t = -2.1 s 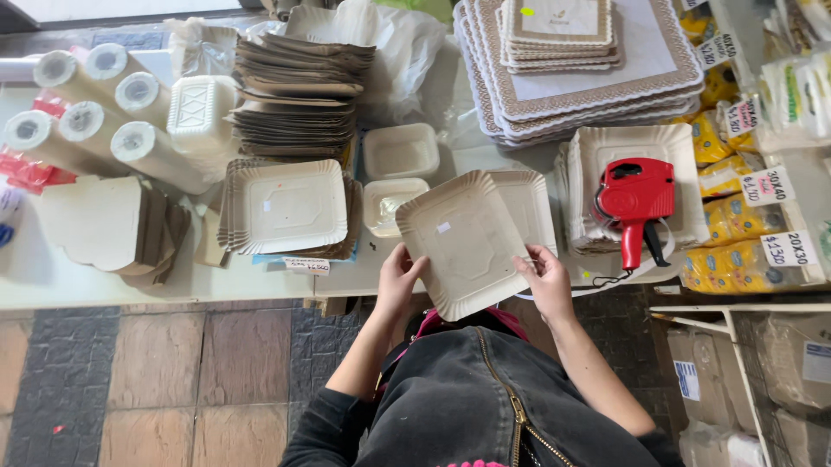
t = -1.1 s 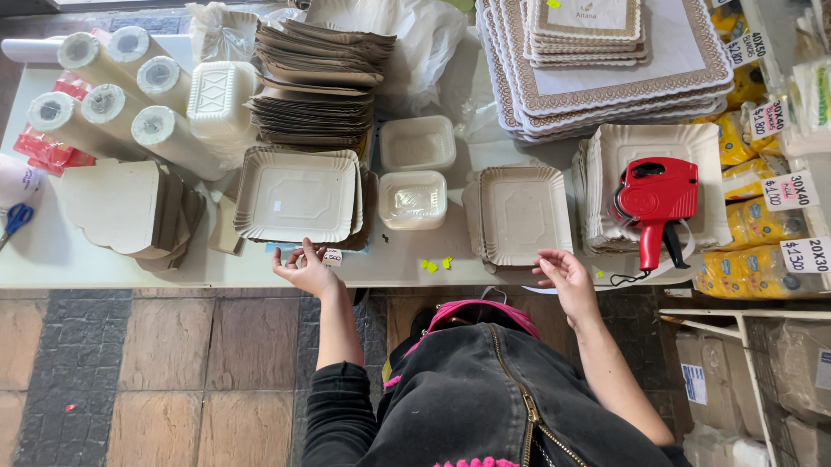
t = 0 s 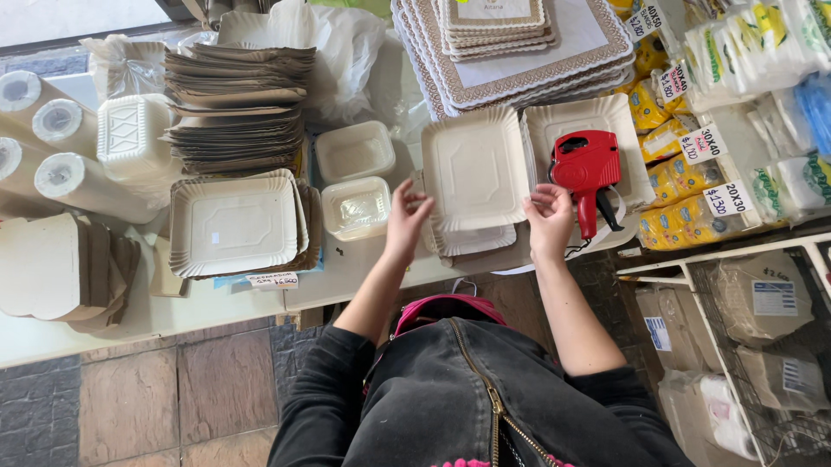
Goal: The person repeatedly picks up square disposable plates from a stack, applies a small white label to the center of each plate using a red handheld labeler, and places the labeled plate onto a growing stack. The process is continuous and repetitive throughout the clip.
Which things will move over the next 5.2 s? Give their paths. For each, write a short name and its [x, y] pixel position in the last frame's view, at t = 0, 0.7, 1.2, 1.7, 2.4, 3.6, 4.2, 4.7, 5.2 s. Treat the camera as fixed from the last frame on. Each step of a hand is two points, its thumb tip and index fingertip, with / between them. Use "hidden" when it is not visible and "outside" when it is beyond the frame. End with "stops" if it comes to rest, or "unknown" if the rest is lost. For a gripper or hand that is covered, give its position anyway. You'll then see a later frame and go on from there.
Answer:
red handheld labeler: [586, 166] [586, 166] [587, 163] [554, 162] [482, 155] [570, 152] stops
square paper plate: [475, 169] [482, 119] [452, 108] [441, 112] [467, 127] [447, 174] [251, 179] [226, 225] [234, 218]
white label backing strip: [517, 270] [517, 270] [517, 270] [493, 246] [457, 258] [529, 265] [501, 273] stops
left hand: [436, 202]/[412, 181] [436, 143]/[434, 139] [410, 134]/[411, 132] [404, 137]/[405, 137] [426, 148]/[428, 153] [409, 190]/[408, 178] [263, 228]/[220, 217] [240, 260]/[183, 265] [321, 232]/[271, 227]
right hand: [524, 201]/[540, 187] [528, 173]/[546, 185] [574, 214]/[608, 185] [518, 223]/[521, 195] [463, 201]/[474, 225] [572, 187]/[595, 174] [556, 203]/[579, 180] [516, 228]/[528, 206] [498, 239]/[518, 219]

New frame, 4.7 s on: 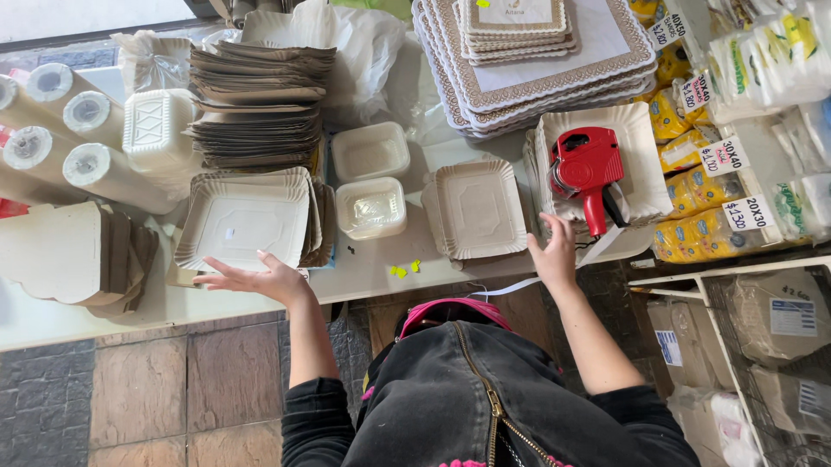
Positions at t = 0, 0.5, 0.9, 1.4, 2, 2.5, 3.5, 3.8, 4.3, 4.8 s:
red handheld labeler: [587, 163] [587, 163] [587, 163] [587, 163] [587, 163] [587, 163] [587, 163] [589, 158] [595, 148] [523, 163]
square paper plate: [480, 209] [480, 209] [480, 209] [480, 209] [489, 205] [489, 184] [478, 134] [476, 135] [474, 129] [481, 127]
white label backing strip: [530, 282] [530, 282] [530, 282] [530, 282] [530, 282] [530, 282] [530, 282] [530, 282] [528, 291] [503, 261]
left hand: [257, 256]/[203, 258] [337, 231]/[289, 224] [474, 260]/[450, 228] [490, 267]/[471, 235] [468, 229]/[455, 210] [449, 220]/[446, 203] [442, 153]/[434, 150] [440, 152]/[432, 149] [442, 144]/[437, 143] [445, 144]/[444, 138]
right hand: [531, 235]/[543, 213] [511, 245]/[532, 226] [501, 250]/[527, 228] [495, 250]/[514, 234] [505, 240]/[519, 226] [517, 215]/[529, 206] [546, 178]/[570, 168] [575, 205]/[616, 190] [558, 204]/[561, 192] [494, 211]/[497, 228]

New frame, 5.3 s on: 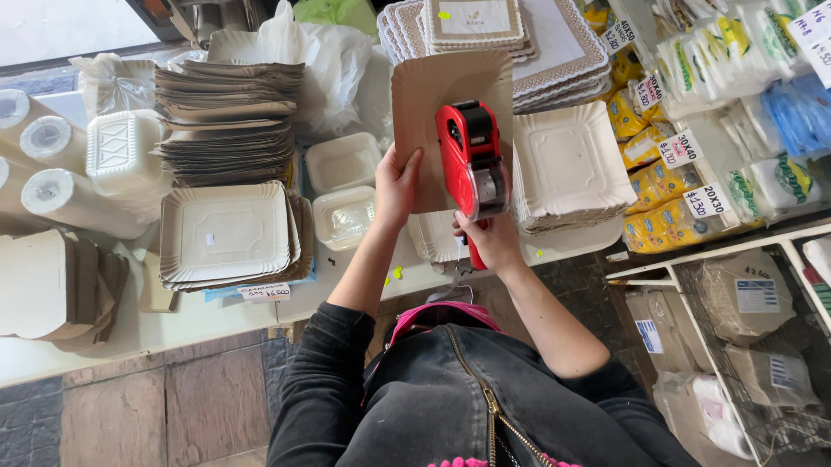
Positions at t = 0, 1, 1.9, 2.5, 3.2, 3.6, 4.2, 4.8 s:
red handheld labeler: [473, 162] [564, 155] [557, 168] [557, 168] [557, 168] [557, 168] [558, 168] [556, 160]
square paper plate: [452, 131] [437, 143] [371, 212] [215, 242] stops
square paper plate: [447, 231] [447, 231] [447, 231] [447, 231] [447, 231] [468, 171] [460, 136] [451, 140]
white label backing strip: [461, 266] [535, 257] [517, 266] [505, 272] stops
left hand: [420, 149]/[420, 142] [410, 161]/[410, 157] [347, 247]/[339, 248] [220, 274]/[194, 302] [450, 252]/[427, 226] [442, 213]/[410, 186] [415, 146]/[415, 148] [409, 148]/[410, 150]
right hand: [453, 212]/[458, 210] [557, 192]/[589, 183] [460, 228]/[459, 220] [491, 224]/[495, 213] [483, 239]/[500, 214] [501, 191]/[514, 194] [555, 215]/[591, 188] [538, 211]/[542, 201]

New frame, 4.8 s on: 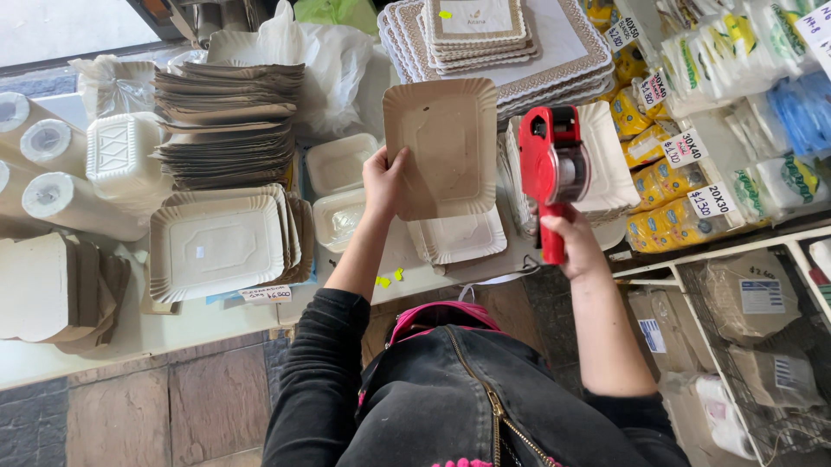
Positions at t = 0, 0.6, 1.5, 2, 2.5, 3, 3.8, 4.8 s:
red handheld labeler: [552, 162] [488, 185] [512, 206] [560, 153] [547, 168] stops
square paper plate: [441, 148] [449, 156] [444, 148] [408, 202] [197, 241] [214, 233] stops
square paper plate: [461, 233] [461, 233] [461, 233] [461, 233] [461, 233] [461, 233] [461, 233] [451, 171]
white label backing strip: [504, 278] [459, 254] [475, 261] [523, 262] [515, 274] [502, 272] stops
left hand: [405, 151]/[406, 153] [416, 159]/[418, 163] [408, 156]/[411, 155] [377, 211]/[359, 194] [206, 278]/[158, 286] [209, 260]/[178, 301] [443, 265]/[417, 232] [423, 198]/[424, 192]
right hand: [534, 215]/[539, 203] [459, 224]/[467, 232] [477, 241]/[489, 242] [558, 192]/[589, 180] [554, 199]/[583, 174] [560, 210]/[589, 185] [478, 248]/[502, 227] [504, 207]/[513, 209]

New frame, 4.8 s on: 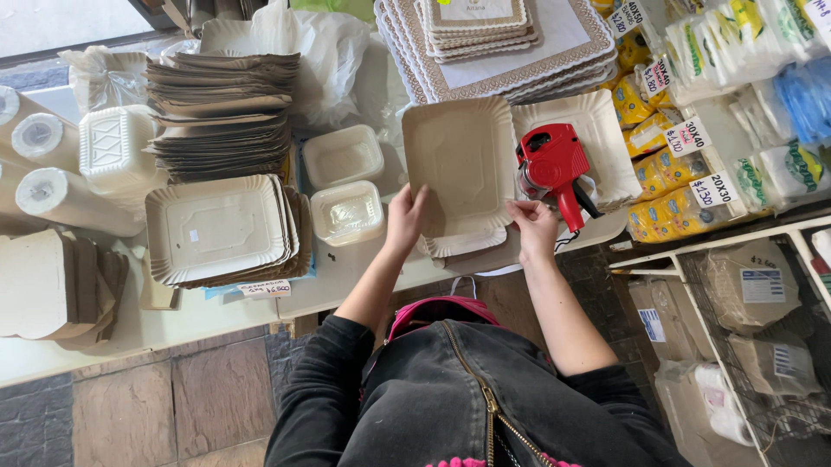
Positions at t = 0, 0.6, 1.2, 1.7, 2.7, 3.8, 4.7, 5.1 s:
red handheld labeler: [553, 160] [553, 158] [518, 138] [496, 130] [579, 134] [548, 156] stops
square paper plate: [460, 166] [453, 108] [454, 104] [457, 113] [409, 144] [396, 241] [207, 226] [207, 226]
white label backing strip: [500, 271] [500, 271] [472, 232] [459, 238] [472, 279] [526, 255] stops
left hand: [427, 191]/[427, 185] [410, 132]/[415, 134] [412, 126]/[416, 130] [419, 133]/[424, 140] [380, 174]/[362, 150] [346, 252]/[322, 234] [356, 230]/[338, 208] [424, 234]/[417, 205]
right hand: [508, 201]/[518, 203] [550, 199]/[581, 178] [490, 190]/[486, 188] [467, 185]/[478, 192] [563, 183]/[588, 176] [462, 232]/[464, 211] [546, 203]/[572, 192] [550, 195]/[578, 174]

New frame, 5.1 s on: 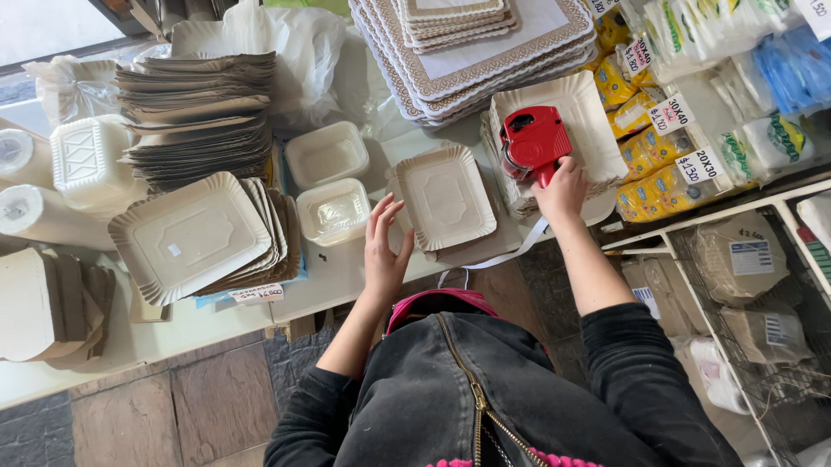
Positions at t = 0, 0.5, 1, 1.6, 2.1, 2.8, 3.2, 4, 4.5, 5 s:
red handheld labeler: [535, 141] [551, 126] [561, 144] [556, 144] [553, 144] [547, 145] [549, 146] [543, 149] stops
square paper plate: [445, 197] [445, 197] [445, 197] [445, 197] [445, 197] [445, 197] [445, 197] [445, 197] [437, 193] [414, 136]
white label backing strip: [519, 249] [502, 234] [493, 197] [495, 211] [514, 211] [509, 200] [507, 204] hidden hidden hidden
left hand: [412, 232]/[403, 203] [516, 193]/[515, 165] [503, 177]/[503, 177] [508, 184]/[507, 178] [516, 195]/[504, 190] [507, 188]/[505, 195] [499, 182]/[496, 187] [431, 234]/[396, 215] [434, 226]/[399, 204] [388, 166]/[387, 160]
right hand: [536, 185]/[563, 162] [555, 189]/[543, 167] [556, 172]/[546, 179] [543, 186]/[568, 187] [518, 183]/[515, 176] [513, 186]/[518, 184] [523, 179]/[530, 170] [462, 229]/[478, 200] [473, 209]/[481, 198] [530, 187]/[558, 184]

